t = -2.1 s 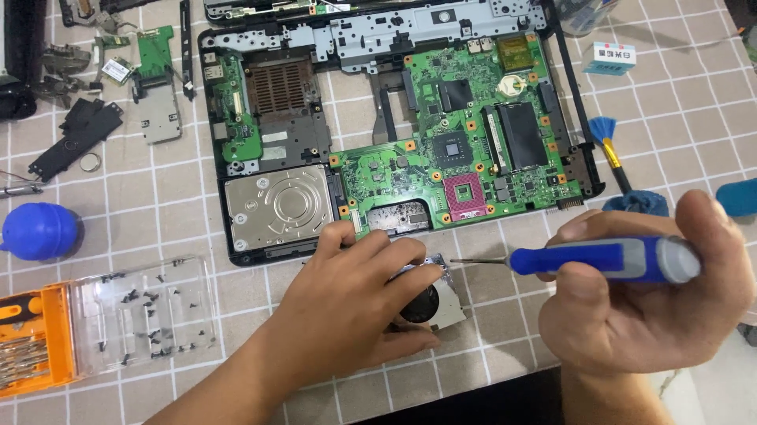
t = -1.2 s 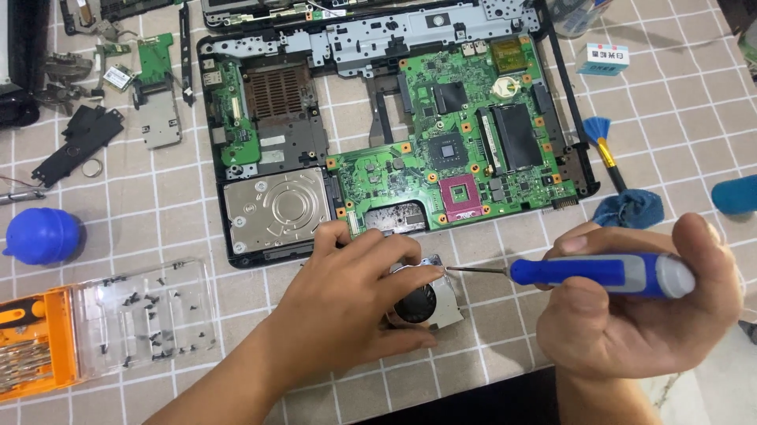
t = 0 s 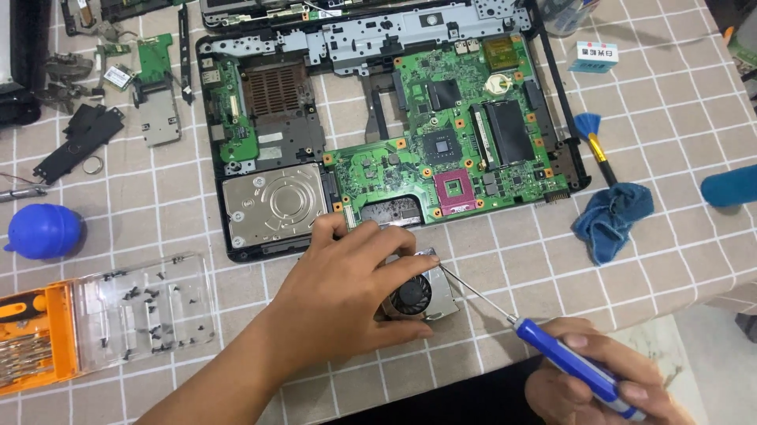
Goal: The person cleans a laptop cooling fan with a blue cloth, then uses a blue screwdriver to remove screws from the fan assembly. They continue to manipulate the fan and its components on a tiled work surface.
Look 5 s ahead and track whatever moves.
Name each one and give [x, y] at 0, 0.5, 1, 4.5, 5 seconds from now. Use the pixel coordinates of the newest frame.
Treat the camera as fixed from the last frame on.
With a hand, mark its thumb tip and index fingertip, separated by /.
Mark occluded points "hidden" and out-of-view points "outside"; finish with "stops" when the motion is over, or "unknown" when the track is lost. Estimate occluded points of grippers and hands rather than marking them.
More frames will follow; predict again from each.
blue and grey screwdriver: [550, 347] [552, 347] [607, 275] hidden hidden
orange and black screwdriver: [17, 308] [17, 308] [17, 308] outside [263, 154]
left hand: [427, 335]/[432, 261] [429, 336]/[434, 263] [427, 308]/[429, 259] unknown
right hand: [585, 396]/[600, 361] [608, 373]/[569, 338] [663, 265]/[698, 264] outside [239, 197]/[239, 189]

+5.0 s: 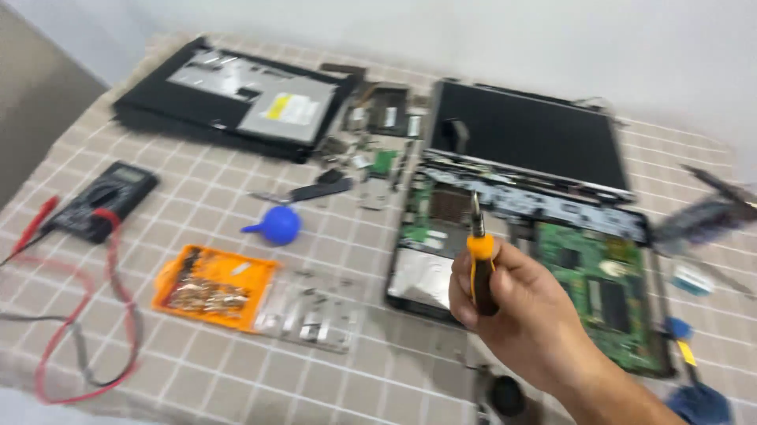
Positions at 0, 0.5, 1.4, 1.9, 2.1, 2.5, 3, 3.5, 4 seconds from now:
blue and grey screwdriver: hidden [587, 413] [587, 413] [587, 413] [587, 413] [587, 413] [587, 413] [587, 413] [636, 418]
orange and black screwdriver: [480, 257] [575, 281] [567, 258] [698, 339] [618, 406] [605, 416] [615, 393] [611, 386] [609, 380]
metal tweezers: hidden hidden [488, 323] [493, 358] [494, 363] [496, 367] stops
right hand: [498, 276]/[466, 271] [553, 288]/[537, 278] [549, 280]/[571, 257] [669, 344]/[700, 331] [595, 422]/[615, 410] outside/[601, 417] [605, 408]/[616, 400] [589, 424]/[596, 399] outside/[641, 413]

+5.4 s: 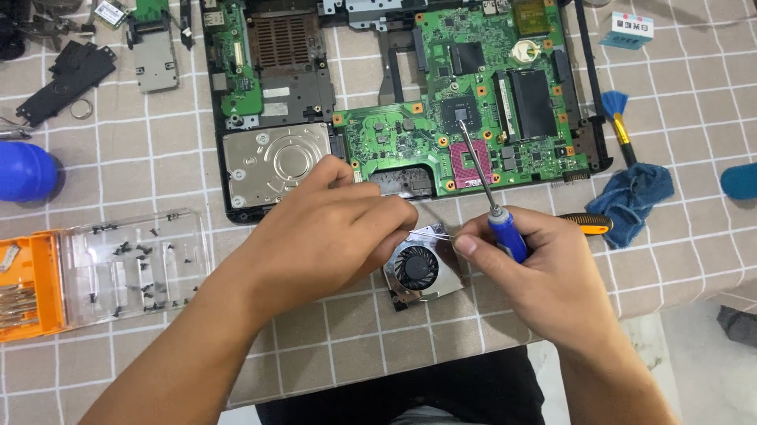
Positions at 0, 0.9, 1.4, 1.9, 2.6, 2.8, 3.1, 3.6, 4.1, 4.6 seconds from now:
blue and grey screwdriver: [499, 217] [572, 201] [726, 184] [637, 225] [702, 109] [713, 107] [702, 130] [679, 126] [685, 116] [731, 103]
metal tweezers: [423, 235] [407, 223] [410, 220] [413, 217] [420, 217] stops
left hand: [408, 229]/[398, 234] [398, 214]/[388, 225] [398, 215]/[413, 231] [409, 200]/[402, 208] [398, 207]/[403, 208] [400, 211]/[405, 210] stops
right hand: [461, 239]/[463, 249] [557, 245]/[553, 170] outside [698, 253]/[722, 231] [625, 235]/[749, 218] [621, 235]/outside [602, 237]/[732, 220] [580, 240]/[714, 228] [588, 229]/[714, 216] [633, 226]/outside

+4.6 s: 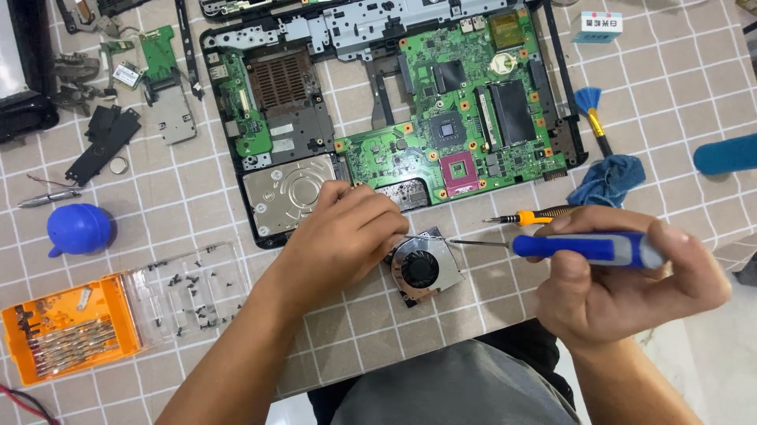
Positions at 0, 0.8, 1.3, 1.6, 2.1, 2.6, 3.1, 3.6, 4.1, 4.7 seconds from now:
blue and grey screwdriver: [558, 247] [502, 240] [499, 240] [499, 240] [607, 228] [545, 272] [535, 266] [535, 264] [534, 262] [516, 258]
right hand: [572, 252]/[660, 240] [467, 244]/[452, 243] [455, 240]/[453, 248] [454, 239]/[448, 247] [649, 211]/[620, 173] [563, 311]/[581, 246] [545, 304]/[565, 240] [545, 303]/[565, 239] [541, 299]/[561, 237] [499, 297]/[532, 226]

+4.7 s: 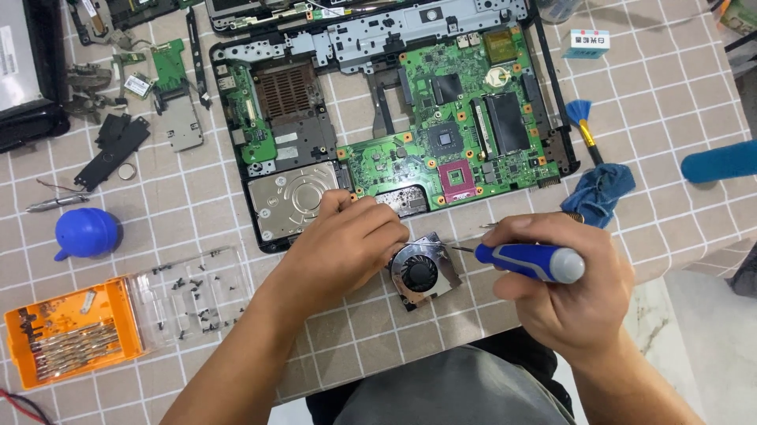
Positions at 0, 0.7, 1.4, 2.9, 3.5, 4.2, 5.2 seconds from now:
blue and grey screwdriver: [515, 257] [493, 247] [582, 247] [533, 267] [566, 252] [571, 241] [552, 242]
right hand: [498, 295]/[529, 227] [489, 263]/[522, 229] [576, 218]/[574, 171] [509, 222]/[484, 217] [583, 203]/[558, 173] [618, 250]/[629, 194] [576, 254]/[595, 201]

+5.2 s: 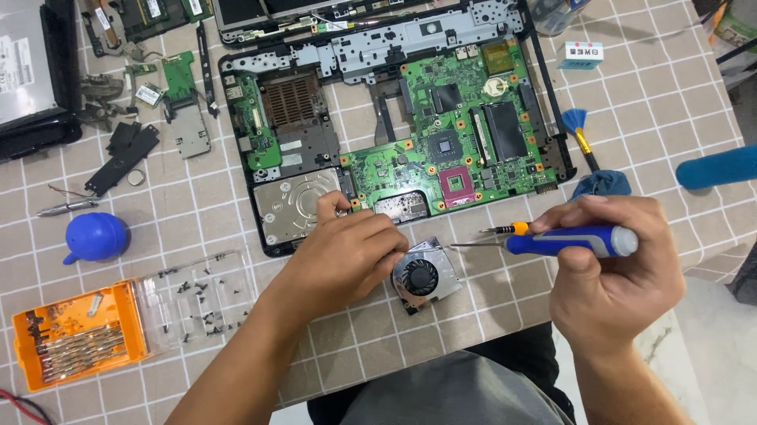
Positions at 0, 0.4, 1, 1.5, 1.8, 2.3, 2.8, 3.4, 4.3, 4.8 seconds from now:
blue and grey screwdriver: [548, 243] [510, 245] [498, 250] [519, 263] [556, 256] [578, 292] [493, 249] [483, 248] [489, 248] [497, 250]
right hand: [571, 254]/[588, 204] [473, 241]/[457, 241] [455, 247]/[452, 255] [487, 238]/[486, 244] [567, 213]/[552, 215] [599, 318]/[644, 279] [456, 247]/[447, 240] [448, 247]/[447, 251] [451, 246]/[448, 250] [456, 249]/[452, 253]

